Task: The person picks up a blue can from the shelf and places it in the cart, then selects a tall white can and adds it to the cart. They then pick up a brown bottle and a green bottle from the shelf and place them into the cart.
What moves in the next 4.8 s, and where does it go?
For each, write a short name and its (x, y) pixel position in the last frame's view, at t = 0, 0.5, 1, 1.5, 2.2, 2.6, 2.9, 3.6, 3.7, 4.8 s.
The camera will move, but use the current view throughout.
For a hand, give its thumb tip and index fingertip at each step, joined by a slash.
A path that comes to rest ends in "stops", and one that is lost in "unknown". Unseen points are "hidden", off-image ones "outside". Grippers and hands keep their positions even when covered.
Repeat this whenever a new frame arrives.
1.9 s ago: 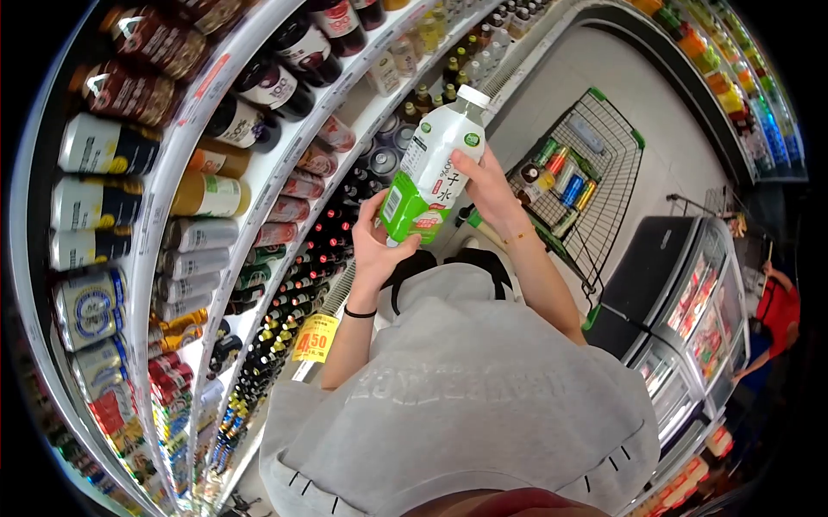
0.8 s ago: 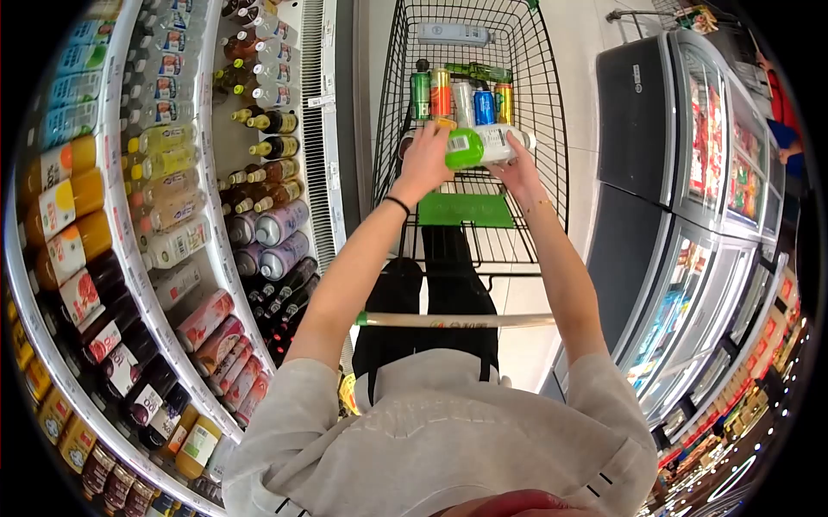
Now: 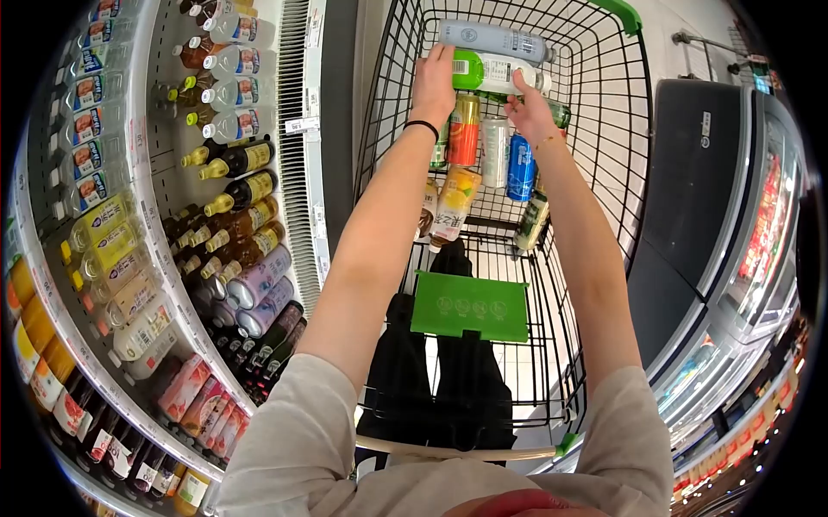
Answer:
white and green drink bottle: (494, 72) (491, 73) (485, 74) (485, 74) (485, 74) (485, 74) (485, 74) (500, 94) (509, 115) (218, 466)
left hand: (441, 80)/(452, 48) (441, 86)/(451, 53) (469, 207)/(474, 194) (370, 464)/(366, 456) (383, 452)/(378, 447) (472, 161)/(468, 156) (460, 89)/(426, 75) (465, 104)/(458, 99) (474, 129)/(466, 123) (392, 442)/(379, 429)
right hand: (513, 71)/(514, 76) (504, 74)/(522, 86) (509, 188)/(508, 190) (447, 456)/(450, 448) (504, 387)/(511, 372) (547, 118)/(557, 110) (531, 72)/(550, 75) (551, 86)/(550, 76) (561, 100)/(559, 89) (173, 472)/(165, 456)

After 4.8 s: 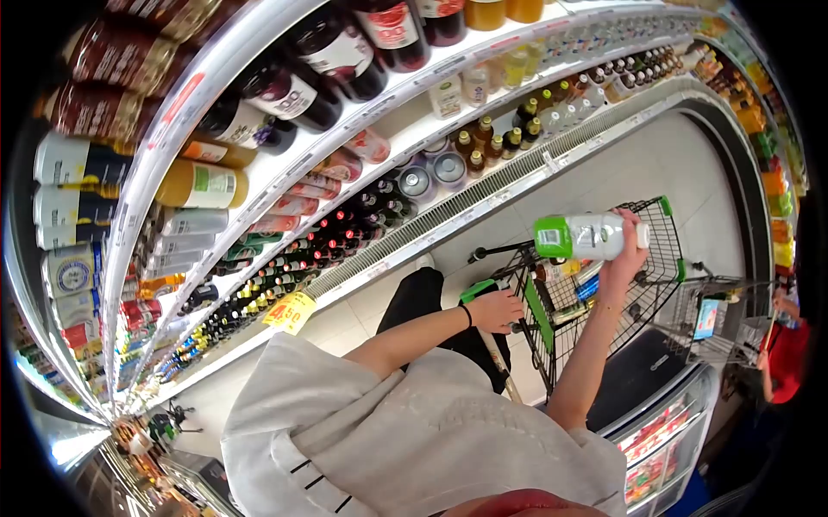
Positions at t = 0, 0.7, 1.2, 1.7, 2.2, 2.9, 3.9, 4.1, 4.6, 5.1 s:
white and green drink bottle: (589, 237) (455, 166) (428, 141) (417, 129) (405, 118) (408, 128) (396, 121) stops
black wire shopping cart with green trim: (589, 297) (589, 297) (589, 297) (589, 297) (589, 297) (589, 297) (589, 297) (583, 281) (586, 275) (589, 260)
left hand: (510, 331)/(517, 316) (415, 181)/(440, 178) (398, 151)/(415, 144) (403, 139)/(404, 128) (423, 137)/(391, 121) (423, 144)/(386, 128) (473, 322)/(478, 314) (471, 313)/(476, 308) (471, 306)/(473, 300) (476, 290)/(477, 284)
right hand: (625, 221)/(624, 214) (451, 136)/(452, 129) (415, 153)/(431, 113) (405, 139)/(414, 107) (394, 122)/(402, 96) (386, 118)/(386, 108) (500, 375)/(522, 364) (495, 384)/(517, 374) (512, 379)/(515, 379) (521, 365)/(525, 365)

